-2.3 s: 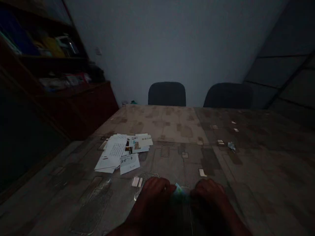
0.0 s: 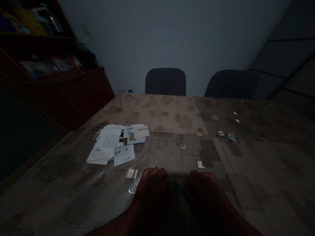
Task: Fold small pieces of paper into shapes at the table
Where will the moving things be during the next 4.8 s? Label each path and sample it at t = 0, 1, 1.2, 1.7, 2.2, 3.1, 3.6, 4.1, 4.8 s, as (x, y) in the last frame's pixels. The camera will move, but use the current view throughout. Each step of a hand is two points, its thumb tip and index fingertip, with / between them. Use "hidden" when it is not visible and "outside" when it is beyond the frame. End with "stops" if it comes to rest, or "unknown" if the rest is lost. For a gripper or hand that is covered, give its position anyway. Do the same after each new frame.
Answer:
left hand: (169, 192)/(169, 192) (169, 192)/(171, 192) (167, 192)/(171, 191) (167, 192)/(171, 183) (162, 207)/(168, 200) (158, 227)/(167, 213) unknown
right hand: (191, 187)/(190, 193) (189, 186)/(190, 190) (189, 187)/(190, 189) (189, 183)/(187, 192) (188, 190)/(183, 193) (186, 187)/(192, 198) (188, 188)/(187, 194) (184, 203)/(175, 200) (198, 189)/(191, 191)

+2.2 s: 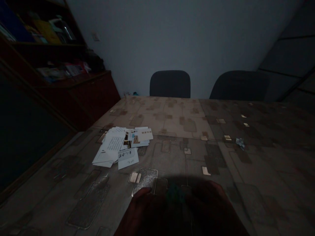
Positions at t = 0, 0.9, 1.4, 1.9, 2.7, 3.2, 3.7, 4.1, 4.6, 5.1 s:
green patterned folded paper: (175, 194) (176, 193) (176, 193) (176, 192) (177, 193) (178, 190) (180, 190) (180, 191) (182, 188) (186, 189)
left hand: (165, 214)/(172, 207) (161, 235)/(170, 221) unknown
right hand: (192, 198)/(187, 201) (190, 194)/(197, 206) (193, 195)/(191, 202) (189, 212)/(179, 208) (203, 198)/(196, 200) (195, 197)/(189, 199) (185, 186)/(188, 192) (186, 186)/(189, 194) (194, 182)/(196, 190) (192, 182)/(194, 190)

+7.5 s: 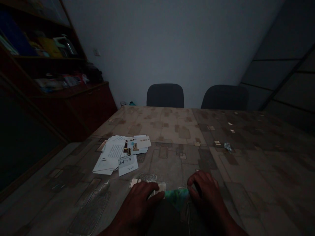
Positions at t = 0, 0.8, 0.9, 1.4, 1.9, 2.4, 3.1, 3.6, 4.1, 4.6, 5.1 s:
green patterned folded paper: (177, 197) (174, 197) (173, 197) (173, 195) (175, 196) (176, 189) (175, 192) (177, 191) (178, 198) (179, 201) (178, 195)
left hand: (156, 196)/(162, 193) (165, 194)/(165, 194) (159, 194)/(165, 193) (157, 195)/(164, 188) (170, 190)/(169, 191) (167, 185)/(168, 186) (174, 189)/(171, 191) (173, 192)/(171, 201) (169, 197)/(169, 204) (171, 201)/(166, 209) (170, 198)/(165, 210)
right hand: (191, 186)/(188, 186) (184, 190)/(178, 189) (183, 190)/(178, 190) (182, 192)/(178, 188) (182, 194)/(180, 194) (183, 185)/(184, 194) (183, 189)/(186, 201) (189, 191)/(178, 188) (188, 195)/(188, 199) (189, 200)/(193, 207) (187, 206)/(188, 212)

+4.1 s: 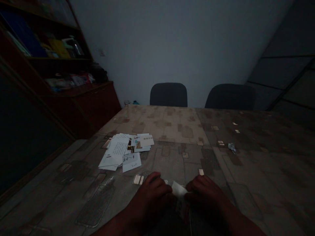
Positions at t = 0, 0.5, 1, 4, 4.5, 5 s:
right hand: (190, 193)/(190, 197) (191, 198)/(194, 205) (189, 204)/(189, 210) (186, 189)/(181, 182) (189, 183)/(185, 180) (204, 209)/(200, 212)

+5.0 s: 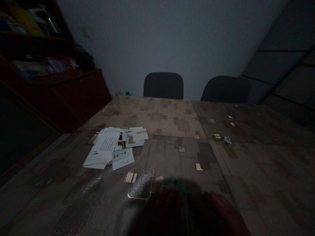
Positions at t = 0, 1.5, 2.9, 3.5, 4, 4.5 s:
green patterned folded paper: (177, 187) (176, 187) (175, 188) (175, 188) (169, 190) (166, 189)
left hand: (179, 227)/(182, 208) (182, 216)/(184, 198) (162, 218)/(172, 195) (160, 195)/(164, 190) stops
right hand: (201, 205)/(196, 207) (200, 203)/(194, 205) (201, 201)/(196, 206) (200, 199)/(194, 205) (180, 193)/(170, 181) (177, 194)/(170, 190)

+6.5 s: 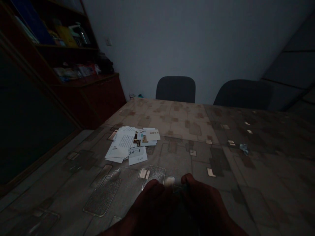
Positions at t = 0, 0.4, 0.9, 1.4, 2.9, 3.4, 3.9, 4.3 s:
green patterned folded paper: (179, 191) (182, 191) (183, 188) (185, 191) stops
left hand: (169, 204)/(175, 203) (171, 197)/(172, 200) (175, 205)/(178, 202) (178, 201)/(180, 201) (176, 198)/(178, 196) unknown
right hand: (188, 190)/(184, 186) (187, 190)/(183, 185) (184, 188)/(183, 184) (192, 194)/(194, 206) (207, 208)/(209, 217) (204, 203)/(210, 214) (204, 204)/(208, 212) (203, 200)/(205, 209)

